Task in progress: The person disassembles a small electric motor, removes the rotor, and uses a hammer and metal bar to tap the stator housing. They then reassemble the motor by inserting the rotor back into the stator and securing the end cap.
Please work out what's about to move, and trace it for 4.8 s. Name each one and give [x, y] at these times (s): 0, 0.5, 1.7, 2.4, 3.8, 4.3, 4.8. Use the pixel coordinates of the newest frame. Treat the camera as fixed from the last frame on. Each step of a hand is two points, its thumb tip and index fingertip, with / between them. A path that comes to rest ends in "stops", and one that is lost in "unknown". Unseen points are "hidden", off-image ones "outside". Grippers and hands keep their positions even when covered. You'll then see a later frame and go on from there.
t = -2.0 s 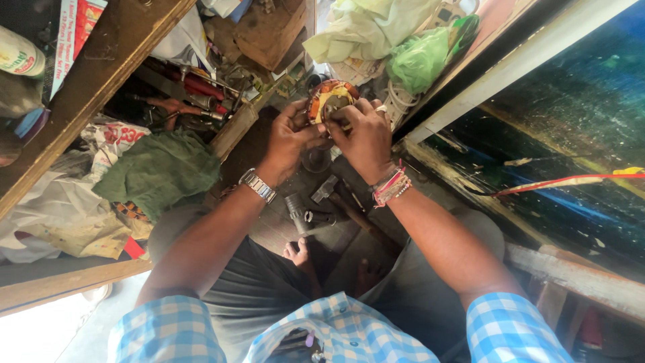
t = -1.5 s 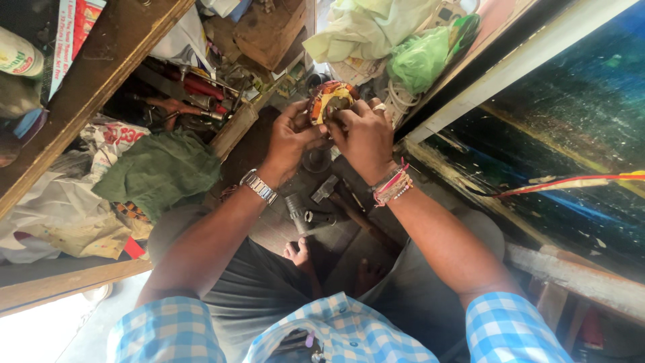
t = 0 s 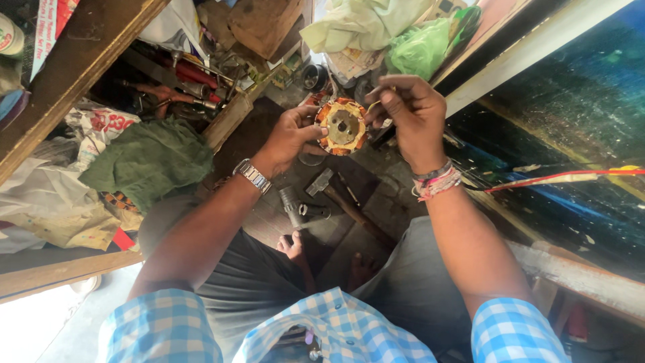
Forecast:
copper-wound motor stator: [342, 126] [341, 127] [333, 98] [317, 95] [297, 86] [300, 87] [327, 110]
steel motor shaft: [348, 189] [348, 189] [348, 189] [348, 189] [356, 124] [311, 127] [322, 105]
left hand: [324, 130]/[325, 112] [323, 128]/[325, 111] [315, 103]/[326, 93] [294, 89]/[319, 83] [255, 73]/[304, 77] [267, 75]/[306, 77] [305, 111]/[319, 90]
right hand: [384, 94]/[383, 86] [374, 110]/[382, 89] [354, 104]/[355, 80] [348, 171]/[354, 154] [371, 92]/[359, 100] [314, 151]/[310, 148] [329, 140]/[321, 132]

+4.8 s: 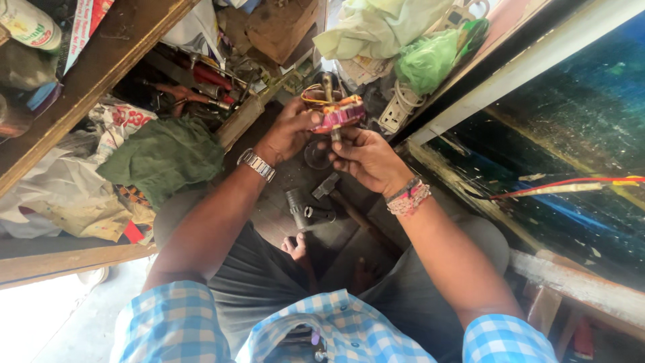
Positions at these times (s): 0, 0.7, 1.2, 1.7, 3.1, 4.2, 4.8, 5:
copper-wound motor stator: [337, 115] [339, 112] [350, 108] [331, 105] [334, 106] [334, 106] [338, 107] [330, 101]
steel motor shaft: [333, 111] [336, 98] [348, 94] [324, 94] [324, 92] [323, 93] [328, 93] [323, 97]
left hand: [316, 115]/[330, 96] [335, 127]/[336, 96] [348, 148]/[335, 82] [316, 111]/[318, 91] [321, 104]/[324, 97] [324, 113]/[322, 95] [330, 116]/[330, 99] [316, 100]/[324, 95]
right hand: [338, 145]/[330, 137] [333, 137]/[335, 130] [346, 133]/[347, 122] [330, 129]/[328, 122] [338, 127]/[332, 126] [336, 128]/[330, 122] [334, 128]/[331, 124] [335, 139]/[349, 119]

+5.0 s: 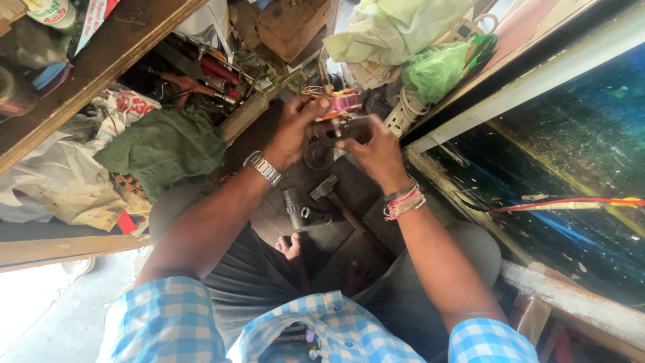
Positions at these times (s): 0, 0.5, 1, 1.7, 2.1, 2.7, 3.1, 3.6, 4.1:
copper-wound motor stator: [336, 104] [336, 106] [340, 105] [328, 106] [332, 111] [335, 107] [339, 110] [329, 100] [351, 107]
steel motor shaft: [332, 99] [331, 101] [334, 97] [332, 119] [333, 123] [330, 92] [335, 94] [323, 95] [356, 119]
left hand: [323, 101]/[330, 97] [324, 99]/[332, 99] [324, 106]/[332, 101] [313, 91]/[326, 95] [318, 95]/[332, 100] [334, 125]/[330, 95] [334, 127]/[334, 101] [313, 95]/[326, 90] [328, 104]/[346, 101]
right hand: [338, 141]/[353, 123] [331, 136]/[368, 101] [339, 129]/[334, 127] [336, 142]/[368, 94] [333, 140]/[359, 90] [330, 134]/[335, 121] [335, 131]/[332, 134] [337, 141]/[366, 107] [321, 139]/[378, 88]

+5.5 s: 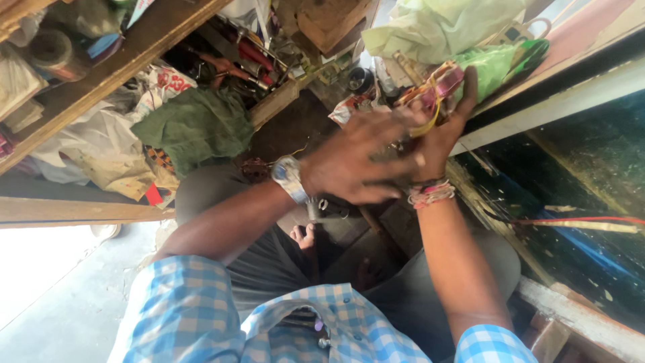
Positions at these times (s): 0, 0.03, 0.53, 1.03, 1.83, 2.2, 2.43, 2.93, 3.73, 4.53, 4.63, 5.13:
copper-wound motor stator: [431, 93] [436, 91] [446, 94] [440, 98] [447, 96] [439, 99] [424, 103] [391, 105] [372, 109] stops
steel motor shaft: [410, 73] [414, 73] [432, 77] [427, 83] [434, 83] [422, 90] [402, 93] [397, 105] [374, 106] stops
dark metal pipe sleeve: [334, 209] [334, 209] [334, 209] [341, 204] [353, 196] [370, 81] [364, 76] hidden hidden hidden hidden hidden
left hand: [393, 189]/[408, 157] [384, 176]/[393, 142] [327, 192]/[326, 185] [326, 213]/[329, 203] [351, 206]/[367, 199] [364, 105]/[370, 71] [351, 95]/[364, 67] [375, 124]/[377, 113] [363, 133]/[366, 114] [363, 130]/[367, 118] [364, 129]/[366, 118] [316, 95]/[321, 82]
right hand: [413, 102]/[470, 68] [419, 102]/[473, 66] [467, 102]/[469, 69] [462, 105]/[459, 73] [479, 102]/[448, 75] [464, 102]/[445, 75] [436, 105]/[433, 77] [370, 133]/[412, 63] [353, 145]/[387, 71] [400, 171]/[414, 134] [399, 173]/[411, 140] [354, 201]/[359, 186]

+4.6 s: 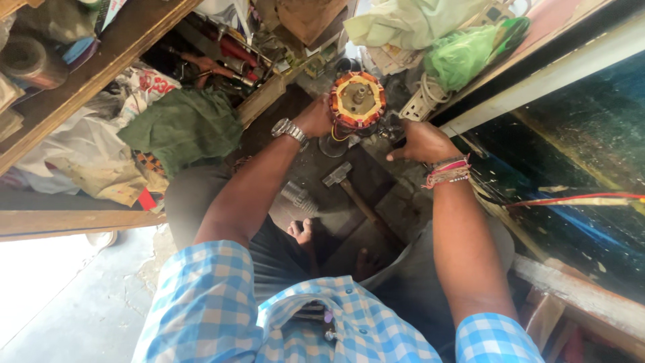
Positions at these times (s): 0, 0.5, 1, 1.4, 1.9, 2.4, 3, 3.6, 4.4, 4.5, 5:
wooden-handled hammer: [361, 203] [361, 203] [359, 198] [380, 188] [410, 191] [467, 91] [415, 115] [414, 104] [417, 109] [421, 108] [446, 93]
hollow steel tube punch: hidden hidden hidden [295, 33] [359, 77] [364, 90] [363, 96] [366, 97] [368, 94] [368, 97] [370, 91]
left hand: [352, 120]/[354, 109] [302, 89]/[307, 75] [248, 37]/[238, 31] [310, 40]/[307, 22] [369, 99]/[370, 69] [362, 126]/[361, 51] [363, 130]/[356, 65] [364, 132]/[360, 67] [364, 130]/[360, 64] [366, 128]/[362, 63] [366, 131]/[366, 66]
right hand: [391, 161]/[400, 128] [349, 193]/[353, 177] [343, 186]/[349, 184] [348, 180]/[349, 179] [398, 209]/[399, 182] [439, 115]/[452, 99] [403, 128]/[423, 101] [409, 120]/[428, 85] [407, 129]/[423, 100] [414, 127]/[433, 98] [428, 118]/[452, 91]

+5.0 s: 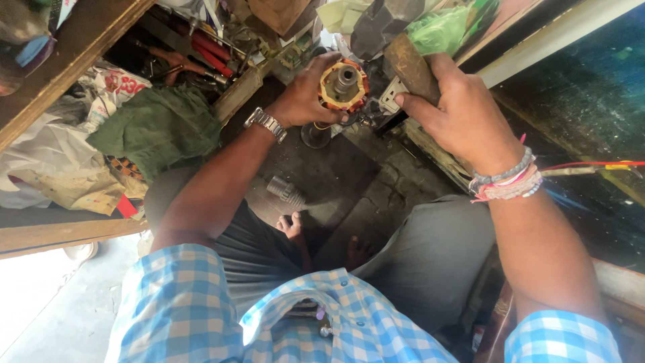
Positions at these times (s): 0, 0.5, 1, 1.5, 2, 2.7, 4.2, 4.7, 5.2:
wooden-handled hammer: [416, 74] [386, 99] [410, 91] [413, 84] [408, 70] [390, 83] [542, 61] [526, 50] [437, 57]
right hand: [404, 101]/[424, 74] [374, 106]/[396, 72] [395, 113]/[412, 83] [399, 108]/[418, 80] [396, 87]/[414, 56] [387, 103]/[406, 66] [500, 11]/outside [486, 43]/[520, 8] [434, 92]/[455, 54]

